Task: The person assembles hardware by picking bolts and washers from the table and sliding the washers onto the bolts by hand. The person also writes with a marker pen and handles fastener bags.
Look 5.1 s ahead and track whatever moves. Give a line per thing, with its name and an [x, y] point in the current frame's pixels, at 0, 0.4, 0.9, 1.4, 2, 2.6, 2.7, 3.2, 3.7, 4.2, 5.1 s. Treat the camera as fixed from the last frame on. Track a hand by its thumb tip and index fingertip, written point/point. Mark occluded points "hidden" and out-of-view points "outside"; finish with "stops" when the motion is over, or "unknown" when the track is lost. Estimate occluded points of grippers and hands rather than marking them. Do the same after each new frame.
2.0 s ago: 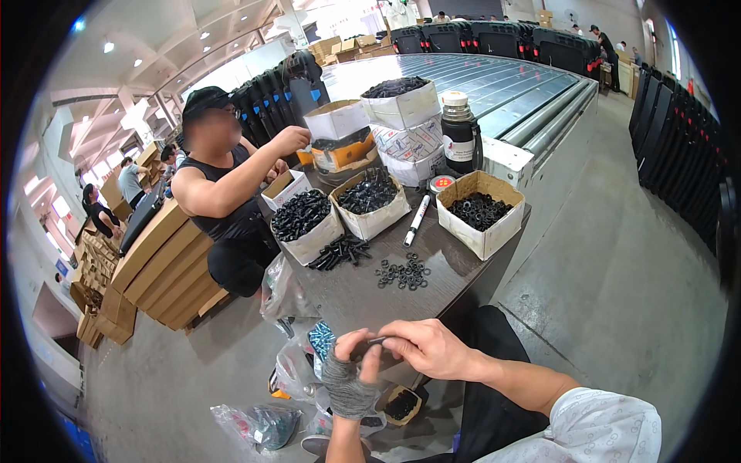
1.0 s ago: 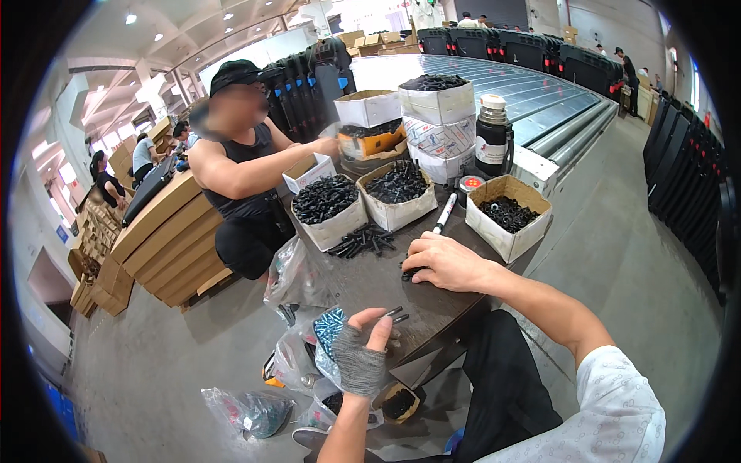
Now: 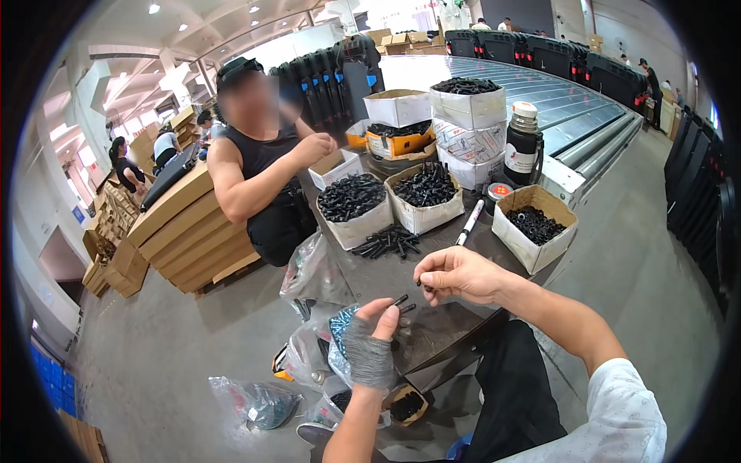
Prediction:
pair of black bolts: [402, 306] [404, 306] [393, 299] [383, 294] [382, 301] [386, 295] [387, 295] [390, 294] [389, 296] [389, 298] [405, 299]
small black washers: [419, 281] [407, 296] [396, 291] [387, 293] [378, 297] hidden hidden hidden hidden hidden hidden
small black washers: hidden hidden hidden hidden hidden hidden hidden hidden hidden [461, 282] [415, 292]
left hand: [395, 310]/[391, 302] [395, 310]/[393, 302] [387, 308]/[384, 300] [379, 303]/[374, 299] [378, 305]/[368, 293] [383, 304]/[376, 290] [383, 304]/[376, 290] [384, 303]/[379, 289] [384, 305]/[381, 291] [385, 306]/[379, 292] [403, 306]/[393, 299]
right hand: [424, 276]/[418, 281] [412, 288]/[404, 291] [398, 293]/[386, 291] [394, 292]/[387, 284] [384, 294]/[377, 283] [430, 272]/[425, 266] [439, 276]/[434, 272] [435, 292]/[431, 290] [472, 275]/[457, 269] [466, 290]/[469, 278] [419, 287]/[415, 288]

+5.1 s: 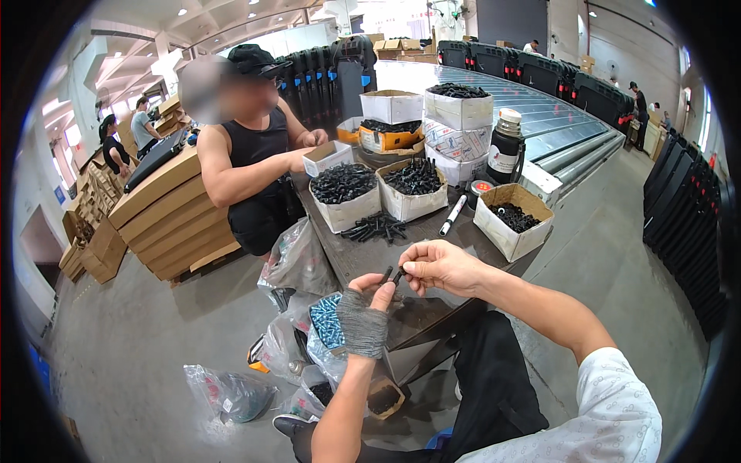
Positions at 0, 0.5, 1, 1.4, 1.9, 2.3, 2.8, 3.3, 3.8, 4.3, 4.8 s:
pair of black bolts: [391, 277] [386, 274] [383, 274] [380, 291] [339, 359] [381, 407] hidden hidden hidden hidden hidden
small black washers: [402, 270] [394, 251] [379, 269] hidden hidden hidden hidden hidden hidden hidden hidden
left hand: [390, 283]/[380, 277] [384, 281]/[375, 275] [386, 282]/[378, 275] [387, 293]/[375, 278] [345, 365]/[339, 351] [301, 411]/[292, 397] [297, 427]/[289, 411] [303, 430]/[296, 413] [313, 425]/[305, 408] [315, 430]/[306, 410] [307, 408]/[299, 393]
right hand: [406, 265]/[402, 267] [394, 252]/[388, 254] [386, 271]/[378, 267] [389, 287]/[383, 281] [355, 361]/[348, 354] [386, 405]/[383, 403] [386, 398]/[390, 397] [378, 407]/[381, 407] [385, 401]/[389, 401] [383, 410]/[388, 405] [373, 402]/[373, 400]

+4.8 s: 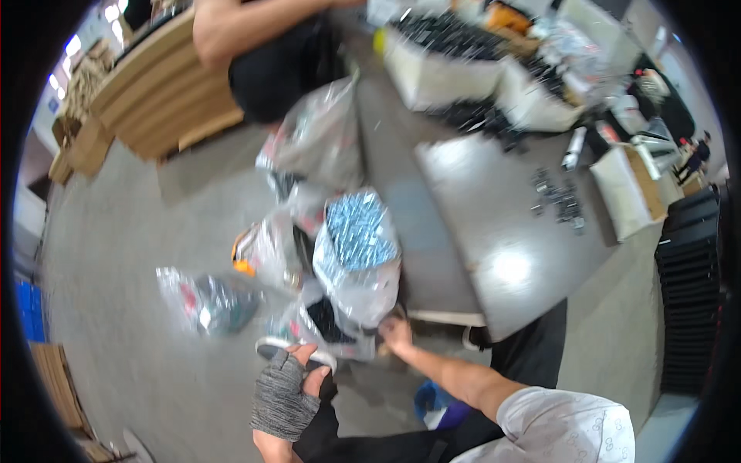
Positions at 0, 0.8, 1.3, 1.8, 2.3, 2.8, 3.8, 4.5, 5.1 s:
pair of black bolts: hidden hidden hidden [427, 119] [521, 224] [494, 246] hidden [517, 246] [523, 259]
left hand: [323, 370]/[313, 349] [422, 128]/[422, 101] [419, 133]/[413, 117] [427, 131]/[429, 114] [518, 224]/[527, 208] [510, 251]/[507, 232] [540, 208]/[534, 183] [529, 254]/[527, 228] [520, 270]/[522, 221]
right hand: [380, 328]/[381, 325] [435, 363]/[426, 356] [445, 367]/[433, 360] [461, 383]/[447, 375] [556, 228]/[544, 209] unknown

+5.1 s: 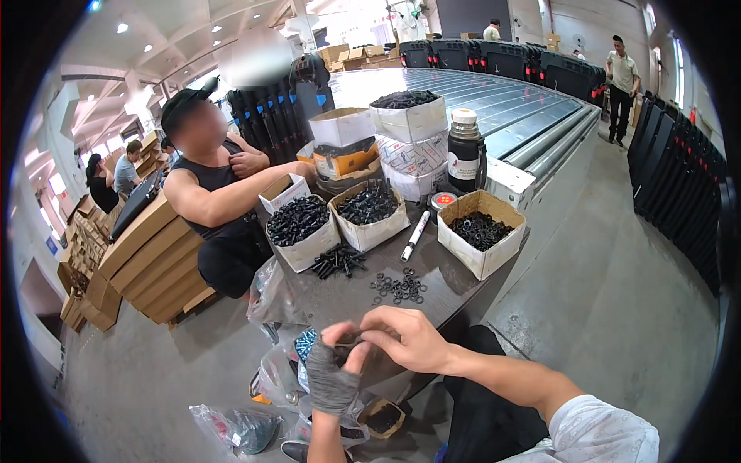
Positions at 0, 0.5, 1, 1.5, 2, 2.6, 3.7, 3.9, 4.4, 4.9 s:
pair of black bolts: [348, 340] [368, 343] [369, 337] [364, 335] [370, 334] [373, 337] [352, 325] [347, 325] [322, 312] [337, 316]
small black washers: hidden hidden hidden hidden hidden hidden [361, 320] [355, 324] [323, 317] hidden
left hand: [364, 346]/[345, 320] [369, 350]/[364, 341] [369, 343]/[363, 333] [362, 336]/[362, 329] [370, 340]/[365, 329] [371, 344]/[367, 334] [353, 331]/[340, 330] [347, 333]/[335, 332] [313, 322]/[310, 320] [330, 321]/[322, 317]
right hand: [368, 336]/[367, 327] [416, 311]/[416, 296] [403, 306]/[403, 293] [394, 301]/[395, 297] [399, 299]/[395, 294] [401, 297]/[406, 289] [367, 318]/[357, 317] [361, 322]/[351, 320] [332, 311]/[328, 306] [343, 303]/[346, 298]

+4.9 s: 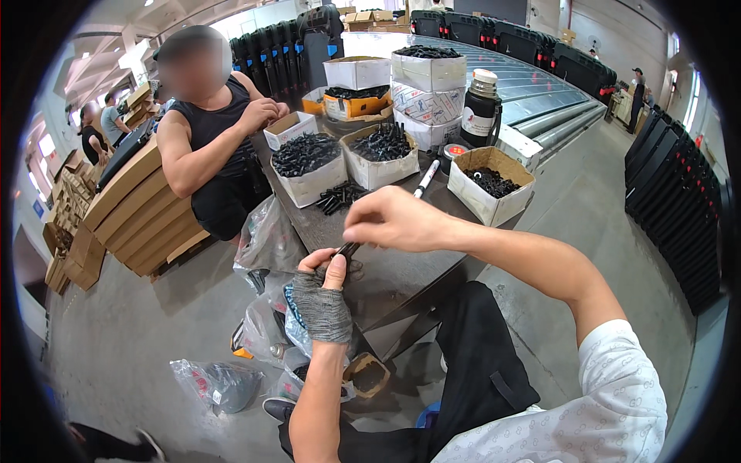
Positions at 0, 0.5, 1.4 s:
right hand: [357, 235]/[359, 230] [385, 242]/[391, 233] [358, 235]/[355, 230]

